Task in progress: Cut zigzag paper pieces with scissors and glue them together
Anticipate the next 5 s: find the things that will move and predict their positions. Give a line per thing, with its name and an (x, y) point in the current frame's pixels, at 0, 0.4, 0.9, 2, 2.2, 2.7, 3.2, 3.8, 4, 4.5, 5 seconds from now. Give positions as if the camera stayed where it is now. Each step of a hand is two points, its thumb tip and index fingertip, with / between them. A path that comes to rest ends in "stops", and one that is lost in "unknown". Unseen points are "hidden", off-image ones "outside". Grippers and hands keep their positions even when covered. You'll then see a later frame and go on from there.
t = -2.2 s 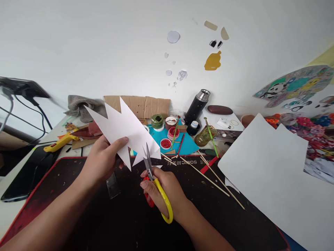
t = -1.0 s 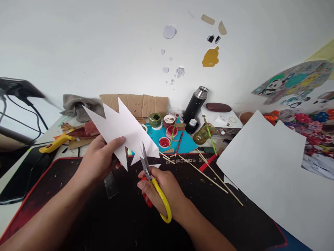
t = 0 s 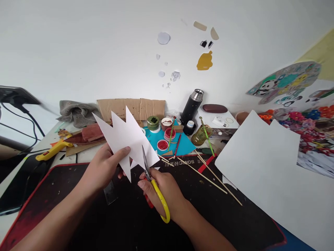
right hand: (136, 182)/(140, 183) (137, 178)/(141, 183) (138, 178)/(141, 183) (138, 178)/(142, 184) (137, 180)/(141, 186) (138, 179)/(143, 185) (139, 179)/(144, 184) (140, 178)/(148, 186) (140, 178)/(148, 186) stops

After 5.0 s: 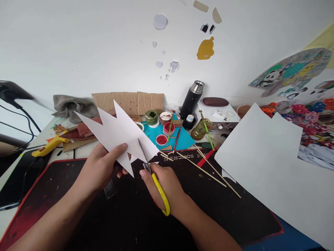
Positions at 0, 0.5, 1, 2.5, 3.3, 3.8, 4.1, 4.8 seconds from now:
white zigzag paper cutout: (119, 135) (120, 136) (121, 136) (142, 145) (102, 112) (115, 119) (121, 123) (123, 123)
scissors with red and yellow handles: (151, 176) (151, 176) (151, 176) (163, 169) (148, 180) stops
left hand: (131, 145)/(126, 153) (132, 145)/(127, 153) (132, 144)/(127, 152) (141, 161)/(138, 162) (100, 125)/(98, 136) (108, 131)/(109, 131) (115, 134)/(114, 139) (116, 135)/(116, 139)
right hand: (140, 171)/(148, 181) (141, 170)/(149, 181) (141, 170)/(151, 182) (151, 157)/(156, 168) (143, 178)/(132, 175) (130, 187)/(134, 181) (131, 185)/(134, 180) (132, 184)/(135, 180)

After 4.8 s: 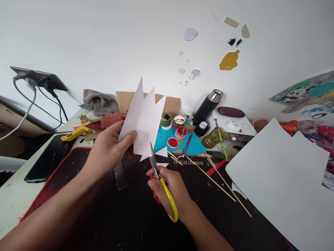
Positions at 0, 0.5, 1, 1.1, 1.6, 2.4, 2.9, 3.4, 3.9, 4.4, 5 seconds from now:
right hand: (145, 180)/(146, 177) (145, 180)/(147, 177) (145, 179)/(147, 177) (145, 179)/(147, 178) (146, 179)/(147, 177) (145, 179)/(148, 178) (146, 178)/(148, 178) (146, 178)/(149, 180) (147, 176)/(150, 181) (148, 175)/(150, 181) (150, 173)/(154, 183)

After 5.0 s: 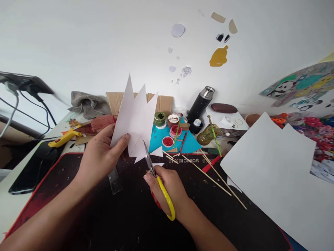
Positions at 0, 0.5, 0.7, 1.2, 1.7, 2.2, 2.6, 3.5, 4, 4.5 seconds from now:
white zigzag paper cutout: (135, 122) (135, 122) (135, 122) (135, 123) (135, 123) (135, 122) (134, 124) (141, 127) (144, 128) (147, 130)
left hand: (130, 135)/(126, 138) (132, 134)/(129, 136) (133, 134)/(128, 136) (133, 134)/(129, 136) (134, 134)/(128, 137) (133, 133)/(128, 137) (133, 133)/(128, 136) (138, 140)/(134, 138) (140, 143)/(136, 140) (141, 144)/(137, 142)
right hand: (144, 174)/(149, 184) (145, 173)/(156, 184) (145, 173)/(156, 185) (147, 172)/(151, 185) (147, 173)/(152, 185) (142, 175)/(147, 183) (135, 184)/(143, 178) (140, 177)/(144, 178) (142, 174)/(145, 178) (144, 170)/(151, 184)

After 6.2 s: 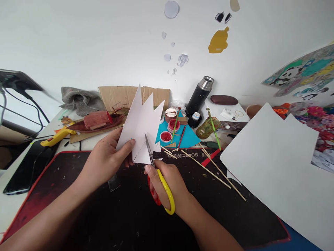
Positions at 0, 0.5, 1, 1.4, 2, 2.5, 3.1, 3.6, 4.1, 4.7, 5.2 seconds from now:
white zigzag paper cutout: (142, 127) (142, 127) (141, 127) (141, 126) (129, 128) (103, 112) (129, 128) (140, 135) (79, 101) (96, 109) (54, 97)
scissors with red and yellow handles: (155, 172) (155, 172) (155, 172) (154, 171) (150, 176) (152, 174) (166, 163) (166, 162) (156, 168) (152, 169) (137, 194)
white paper triangle scrap: hidden hidden hidden hidden (136, 161) hidden hidden hidden (140, 168) stops
left hand: (138, 143)/(135, 141) (140, 143)/(135, 140) (138, 144)/(134, 139) (138, 142)/(135, 137) (130, 136)/(129, 134) (108, 118)/(106, 123) (138, 139)/(134, 136) (145, 145)/(142, 143) (101, 120)/(94, 117) (108, 123)/(104, 120) (78, 117)/(73, 111)
right hand: (145, 164)/(148, 179) (145, 164)/(147, 178) (146, 164)/(148, 177) (143, 166)/(150, 179) (137, 176)/(141, 179) (138, 170)/(141, 176) (155, 155)/(152, 154) (151, 155)/(156, 160) (143, 166)/(148, 167) (139, 173)/(142, 171) (128, 208)/(136, 193)

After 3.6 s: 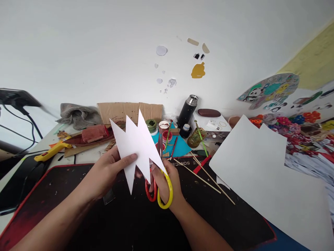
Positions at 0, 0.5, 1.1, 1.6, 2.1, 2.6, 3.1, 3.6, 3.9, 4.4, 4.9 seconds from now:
white zigzag paper cutout: (137, 146) (88, 119) (101, 125) (71, 117) (83, 119) (96, 125) (121, 140) (140, 145) (145, 145) (142, 143) (151, 145)
scissors with red and yellow handles: (160, 170) (151, 177) (148, 178) (132, 206) (140, 210) stops
white paper triangle scrap: (150, 171) (150, 171) (150, 171) (150, 171) (150, 171) (144, 157) hidden hidden hidden hidden hidden
white paper triangle scrap: hidden (135, 179) (135, 179) (135, 179) (135, 179) (134, 160) hidden hidden hidden hidden hidden
left hand: (142, 154)/(138, 153) (104, 134)/(98, 131) (111, 136)/(106, 133) (88, 132)/(83, 127) (96, 134)/(95, 128) (108, 138)/(104, 136) (126, 149)/(123, 146) (147, 155)/(143, 151) (140, 149)/(137, 143) (138, 148)/(134, 144) (148, 154)/(143, 152)
right hand: (146, 163)/(151, 169) (139, 175)/(143, 177) (135, 182)/(138, 180) (123, 221)/(131, 205) (140, 212)/(141, 200) (137, 168)/(136, 165) (137, 161)/(136, 165) (151, 158)/(152, 167) (155, 157)/(156, 168) (172, 149)/(164, 159) (164, 154)/(160, 162)

